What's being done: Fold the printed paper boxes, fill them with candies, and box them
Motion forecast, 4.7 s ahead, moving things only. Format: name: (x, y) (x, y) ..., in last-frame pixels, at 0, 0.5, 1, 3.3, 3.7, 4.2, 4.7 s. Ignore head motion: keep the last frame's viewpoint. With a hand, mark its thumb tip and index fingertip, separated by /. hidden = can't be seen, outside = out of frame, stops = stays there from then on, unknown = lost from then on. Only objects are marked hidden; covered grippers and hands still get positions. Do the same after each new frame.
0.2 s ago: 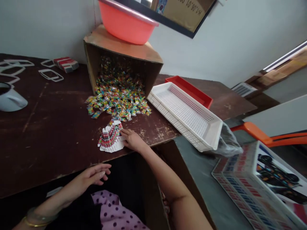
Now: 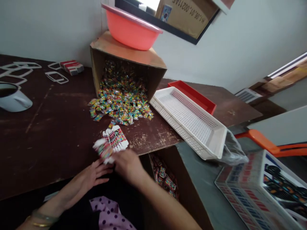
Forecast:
colorful printed paper box: (105, 151) (98, 185) (101, 188) (75, 184) (93, 170) (90, 184) (87, 184)
small wrapped candy: hidden hidden hidden (136, 122) (113, 174) hidden hidden
left hand: (99, 163)/(108, 162) (105, 188)/(104, 191) (102, 184)/(97, 169) (74, 180)/(76, 171) (94, 168)/(97, 164) (96, 179)/(97, 162) (90, 169)/(100, 171)
right hand: (114, 165)/(109, 159) (98, 190)/(100, 182) (111, 180)/(114, 174) (134, 131)/(135, 124) (118, 166)/(117, 163) (92, 169)/(94, 157) (99, 172)/(98, 166)

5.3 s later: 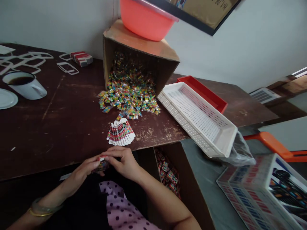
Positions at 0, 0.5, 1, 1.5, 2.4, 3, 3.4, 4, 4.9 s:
colorful printed paper box: (101, 166) (125, 168) hidden hidden hidden hidden hidden hidden hidden
colorful printed paper box: hidden (128, 130) (126, 127) (103, 159) (98, 168) (103, 193) (99, 196) (100, 195) (81, 171)
left hand: (101, 162)/(107, 158) (115, 168)/(120, 160) (108, 163)/(113, 161) (107, 162)/(108, 158) (111, 166)/(109, 163) (107, 176)/(106, 179) (102, 185)/(117, 172) (96, 191)/(109, 167) (83, 168)/(82, 168)
right hand: (106, 159)/(100, 156) (139, 160)/(134, 156) (129, 133)/(127, 127) (105, 166)/(105, 155) (106, 165)/(107, 160) (113, 178)/(110, 174) (103, 184)/(99, 180) (105, 179)/(97, 177) (137, 142)/(140, 129)

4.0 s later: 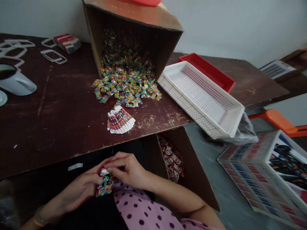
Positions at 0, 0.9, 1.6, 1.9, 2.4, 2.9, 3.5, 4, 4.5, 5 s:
colorful printed paper box: (105, 183) (84, 162) (99, 159) (97, 157) (102, 155) (108, 153) (111, 164) hidden hidden hidden
colorful printed paper box: hidden hidden hidden hidden hidden hidden (128, 116) (125, 116) (99, 150) (98, 164)
left hand: (101, 178)/(113, 155) (86, 159)/(86, 159) (101, 149)/(109, 147) (98, 146)/(107, 149) (101, 150)/(107, 148) (113, 154)/(118, 150) (112, 157)/(119, 153) (110, 150)/(117, 148) (107, 144)/(111, 136) (113, 170)/(112, 167)
right hand: (109, 168)/(101, 167) (139, 130)/(141, 117) (110, 149)/(107, 145) (108, 152)/(106, 146) (105, 150)/(101, 147) (113, 150)/(110, 148) (115, 156)/(111, 151) (131, 125)/(131, 115) (114, 148)/(112, 139) (103, 167)/(104, 163)

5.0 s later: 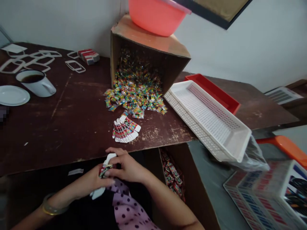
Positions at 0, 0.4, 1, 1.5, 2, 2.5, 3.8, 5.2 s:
colorful printed paper box: (104, 174) (107, 170) (108, 184) (107, 184) (99, 182) (103, 165) (103, 171) hidden
colorful printed paper box: hidden hidden hidden hidden hidden hidden (130, 126) (122, 134)
small wrapped candy: hidden hidden hidden hidden (139, 116) (149, 122) hidden hidden
left hand: (115, 182)/(113, 179) (115, 165)/(111, 170) (107, 174)/(112, 167) (104, 179)/(112, 165) (99, 177)/(106, 163) (102, 166)/(107, 153) (108, 161)/(112, 162) (107, 155)/(113, 148)
right hand: (105, 177)/(107, 173) (116, 166)/(116, 155) (111, 181)/(109, 172) (108, 175)/(103, 174) (136, 122)/(133, 117) (152, 122)/(150, 119) (109, 163)/(104, 159) (126, 147)/(119, 143)

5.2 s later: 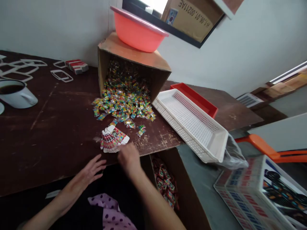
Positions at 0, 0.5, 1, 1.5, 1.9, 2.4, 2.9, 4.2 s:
colorful printed paper box: (109, 144) (95, 171) (89, 206) (97, 186) (97, 201) (92, 205) (93, 203) (88, 185)
left hand: (94, 168)/(101, 159) (92, 182)/(94, 178) (100, 204)/(102, 196) (99, 183)/(98, 171) (98, 195)/(102, 194) (91, 193)/(102, 179) (98, 194)/(103, 172) (92, 171)/(101, 173)
right hand: (115, 158)/(108, 153) (94, 178)/(97, 165) (90, 210)/(91, 201) (105, 183)/(107, 173) (105, 194)/(105, 186) (94, 192)/(89, 191) (95, 205)/(89, 196) (103, 169)/(99, 164)

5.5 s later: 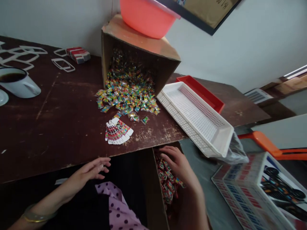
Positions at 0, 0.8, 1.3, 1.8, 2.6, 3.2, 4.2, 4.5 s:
colorful printed paper box: (123, 127) (122, 142) (96, 179) (99, 177) (99, 190) (101, 187) (85, 164) (103, 163)
small green wrapped candy: (145, 120) (145, 120) (145, 120) (145, 120) (145, 120) (145, 120) (135, 150) (115, 150)
left hand: (104, 163)/(111, 160) (103, 161)/(108, 152) (103, 182)/(104, 182) (103, 169)/(101, 161) (98, 178)/(107, 166) (105, 184)/(112, 170) (88, 169)/(89, 164) (105, 166)/(109, 160)
right hand: (160, 152)/(156, 151) (122, 139)/(122, 142) (93, 183)/(98, 175) (107, 168)/(112, 162) (101, 175)/(97, 175) (104, 173)/(102, 173) (132, 157)/(133, 148) (117, 151)/(115, 150)

